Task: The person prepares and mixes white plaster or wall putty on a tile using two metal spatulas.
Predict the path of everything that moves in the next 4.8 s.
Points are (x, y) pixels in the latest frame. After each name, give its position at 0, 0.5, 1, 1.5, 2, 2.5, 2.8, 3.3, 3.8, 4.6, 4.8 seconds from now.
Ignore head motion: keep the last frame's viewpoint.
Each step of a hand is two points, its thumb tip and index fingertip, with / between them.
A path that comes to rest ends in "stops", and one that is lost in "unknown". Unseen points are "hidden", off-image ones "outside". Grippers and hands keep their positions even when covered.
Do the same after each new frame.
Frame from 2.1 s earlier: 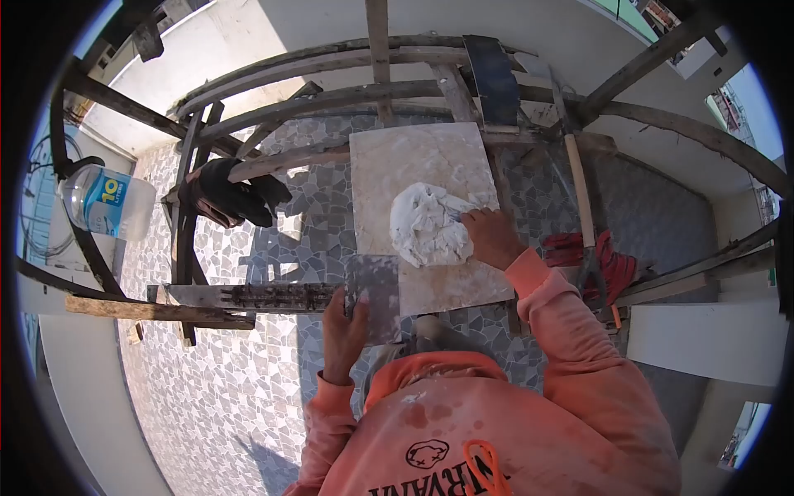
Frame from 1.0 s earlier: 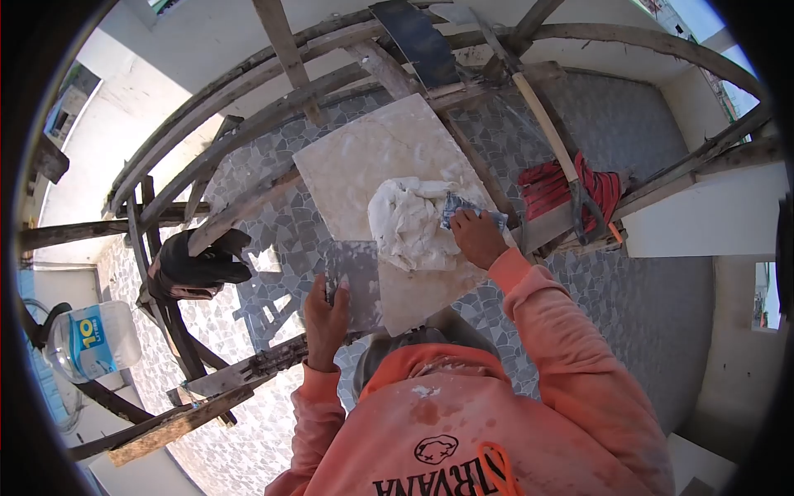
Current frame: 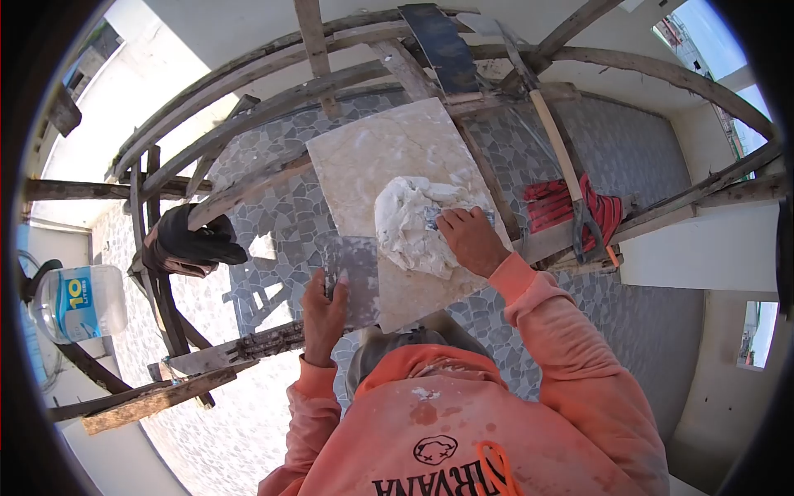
light grey metal spatula blade: (352, 280) (359, 272) (330, 307) (332, 306) (327, 305) (335, 297) (327, 304) (330, 305) (334, 302) (322, 299) (321, 297)
metal spatula with dark grip: (442, 218) (433, 227) (440, 210) (412, 233) (441, 192) (436, 207) (437, 218) (428, 214) (412, 195) (395, 212) (402, 233)
mound of white putty: (419, 224) (420, 226) (415, 233) (407, 230) (415, 233) (416, 230) (416, 230) (413, 233) (415, 238) stops
left hand: (342, 279)/(336, 278) (349, 275)/(342, 270) (320, 311)/(316, 306) (321, 309)/(317, 303) (317, 308)/(316, 303) (325, 299)/(321, 301) (317, 307)/(313, 304) (319, 307)/(316, 303) (324, 304)/(321, 302) (313, 301)/(310, 299) (311, 300)/(307, 298)
right hand: (453, 239)/(442, 222) (454, 249)/(444, 240) (454, 233)/(441, 221) (436, 250)/(422, 243) (457, 212)/(443, 196) (455, 229)/(444, 219) (461, 234)/(447, 227) (444, 241)/(424, 223) (434, 209)/(410, 200) (421, 219)/(397, 215) (427, 244)/(409, 243)

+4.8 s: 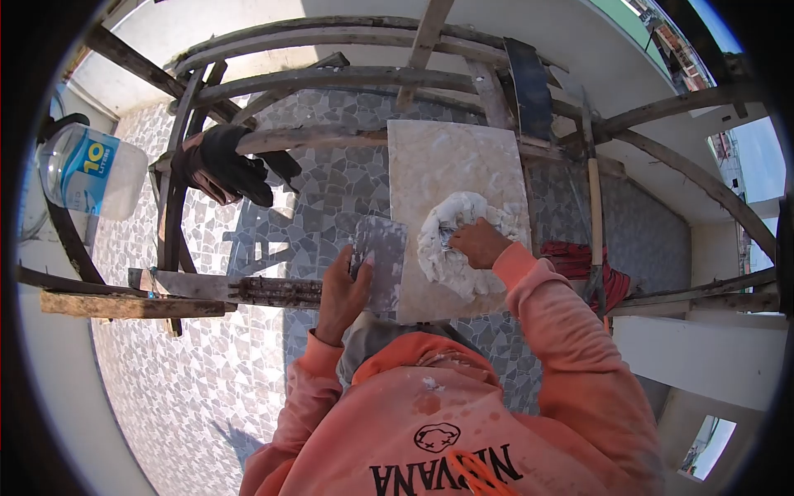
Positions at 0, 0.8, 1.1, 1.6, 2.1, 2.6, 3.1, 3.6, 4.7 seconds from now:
light grey metal spatula blade: (378, 263) (386, 264) (404, 262) (419, 272) (445, 280) (534, 269) (512, 239) (507, 235) (519, 236)
metal spatula with dark grip: (453, 237) (495, 280) (514, 288) (501, 288) (514, 285) (529, 284) (536, 308) (529, 293) (524, 252)
mound of white putty: (458, 244) (473, 241) (482, 245) (481, 248) (522, 258) (603, 267) (609, 253) (615, 250) (603, 259)
left hand: (370, 262)/(362, 259) (381, 263)/(374, 260) (395, 258)/(387, 256) (410, 268)/(405, 259) (439, 277)/(431, 270) (522, 293)/(530, 279) (507, 249)/(515, 246) (486, 239)/(503, 248) (514, 238)/(520, 233)
right hand: (473, 254)/(455, 248) (491, 298)/(482, 285) (515, 306)/(512, 289) (497, 304)/(503, 292) (509, 295)/(514, 289) (527, 283)/(519, 279) (544, 321)/(542, 324) (536, 331)/(544, 306) (525, 277)/(528, 267)

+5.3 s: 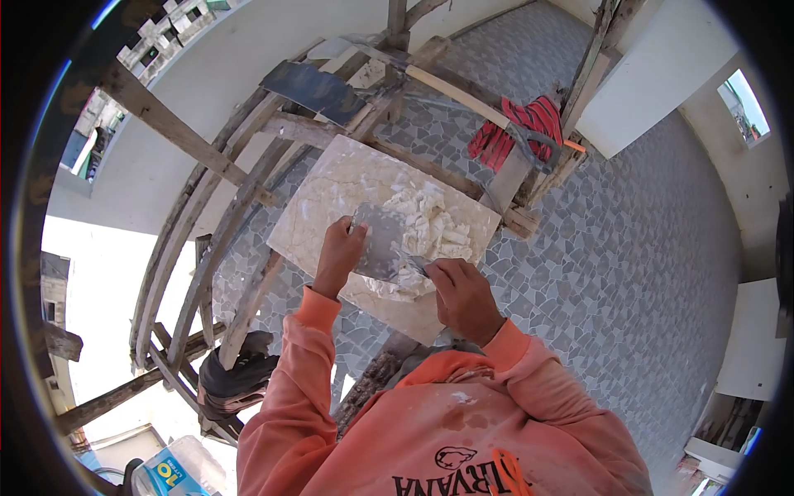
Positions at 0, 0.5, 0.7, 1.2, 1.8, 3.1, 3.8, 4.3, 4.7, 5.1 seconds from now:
light grey metal spatula blade: (377, 242) (373, 248) (370, 244) (371, 255) (376, 283) (369, 244) (370, 263) (378, 243) (381, 243) (372, 250)
metal spatula with dark grip: (418, 263) (430, 236) (422, 262) (418, 263) (399, 269) (444, 319) (408, 280) (422, 242) (449, 239) (405, 251)
mound of white putty: (423, 233) (438, 236) (442, 225) (442, 225) (442, 225) (418, 243) (418, 234) (405, 256) (409, 248) (405, 245)
left hand: (365, 226)/(359, 233) (357, 234)/(363, 236) (356, 229)/(362, 232) (361, 241)/(367, 241) (373, 263)/(385, 262) (354, 232)/(365, 235) (357, 253)/(352, 254) (370, 248)/(366, 233) (366, 251)/(369, 241) (364, 264)/(373, 255)
right hand: (440, 287)/(431, 268) (443, 252)/(441, 239) (440, 268)/(440, 268) (440, 255)/(430, 251) (430, 300)/(408, 273) (446, 296)/(448, 302) (422, 304)/(411, 285) (423, 265)/(414, 255) (451, 250)/(447, 241) (426, 250)/(425, 245)

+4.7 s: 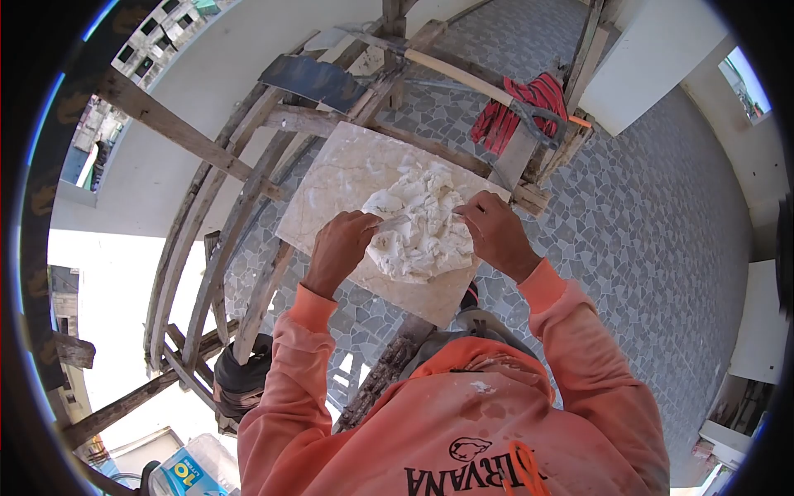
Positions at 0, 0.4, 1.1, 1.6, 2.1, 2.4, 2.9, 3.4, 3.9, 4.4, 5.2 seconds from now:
light grey metal spatula blade: (390, 223) (381, 230) (300, 243) (313, 242) (350, 214) stops
metal spatula with dark grip: (459, 215) (414, 230) (490, 231) (504, 262) (512, 274) (532, 296) (537, 305) (542, 315) (546, 324) (527, 269) (518, 269)
translucent ribbed plastic container: hidden hidden hidden hidden hidden (397, 275) (397, 275) (401, 274) (384, 303) (319, 319) (359, 278)
left hand: (375, 231)/(378, 222) (373, 245)/(383, 235) (296, 238)/(292, 233) (309, 240)/(297, 235) (315, 298)/(316, 307) (379, 303)/(377, 305) (399, 288)/(397, 283) (407, 295)/(406, 292) (384, 313)/(383, 313) (314, 347)/(308, 339) (353, 307)/(324, 296)
right hand: (462, 225)/(457, 216) (437, 227)/(435, 223) (496, 216)/(504, 221) (515, 253)/(519, 263) (524, 264)/(526, 271) (540, 283)/(540, 289) (555, 314)/(562, 310) (560, 319)/(565, 315) (552, 314)/(557, 312) (540, 261)/(542, 270) (530, 262)/(528, 267)

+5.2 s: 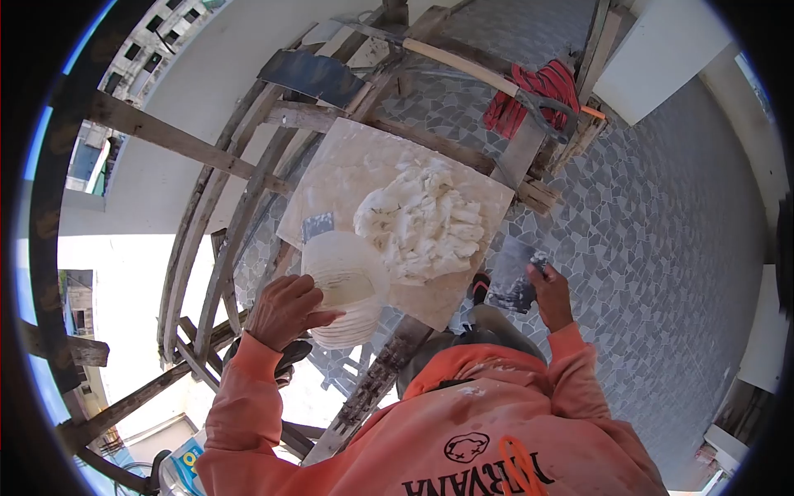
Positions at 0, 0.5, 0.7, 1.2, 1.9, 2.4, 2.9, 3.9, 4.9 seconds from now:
metal spatula with dark grip: (516, 275) (532, 286) (534, 288) (534, 287) (534, 289) (534, 290) (535, 291) (524, 287) (479, 165)
translucent ribbed plastic container: (345, 288) (350, 286) (350, 284) (341, 284) (336, 283) (332, 282) (332, 279) (315, 275) (308, 140)
left hand: (337, 318)/(308, 308) (358, 297)/(331, 282) (360, 290)/(330, 274) (362, 287)/(331, 271) (365, 288)/(335, 266) (365, 287)/(336, 261) (368, 285)/(339, 258) (314, 291)/(298, 264) (307, 154)/(297, 155)
right hand: (529, 268)/(527, 273) (545, 284)/(544, 291) (548, 284)/(546, 293) (547, 285)/(543, 291) (548, 287)/(545, 291) (547, 285)/(549, 299) (548, 287)/(548, 298) (538, 284)/(539, 293) (480, 153)/(483, 146)

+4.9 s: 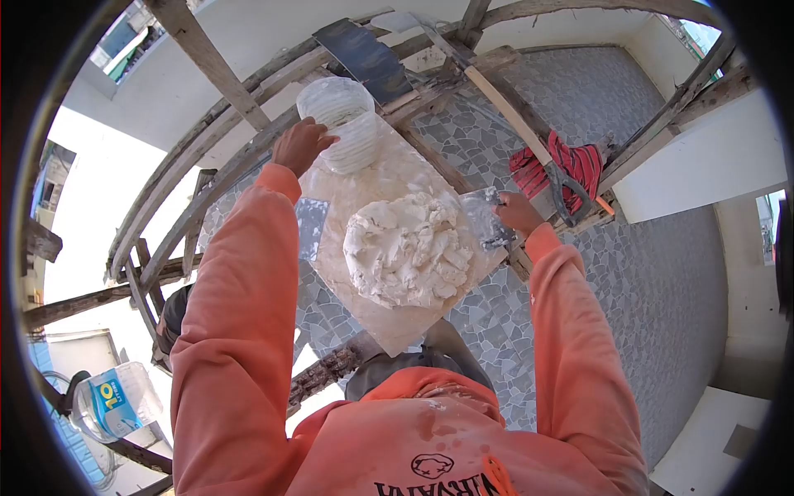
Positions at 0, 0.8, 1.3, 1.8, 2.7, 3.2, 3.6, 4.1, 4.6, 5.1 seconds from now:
metal spatula with dark grip: (488, 217) (435, 186) (416, 209) (401, 206) (406, 239) (418, 251) (420, 271) (418, 257) (449, 201) (407, 215)
left hand: (336, 140)/(324, 135) (317, 289)/(284, 271) (325, 341)/(304, 333) (326, 340)/(309, 334) (330, 343)/(314, 337) (331, 343)/(315, 337) (330, 343)/(316, 336) (322, 343)/(312, 339) stops
right hand: (494, 207)/(498, 200) (425, 181)/(418, 170) (434, 222)/(423, 213) (421, 209)/(407, 206) (427, 239)/(416, 236) (438, 261)/(422, 254) (442, 280)/(427, 273) (430, 274)/(417, 272) (449, 188)/(450, 171) (426, 229)/(418, 219)

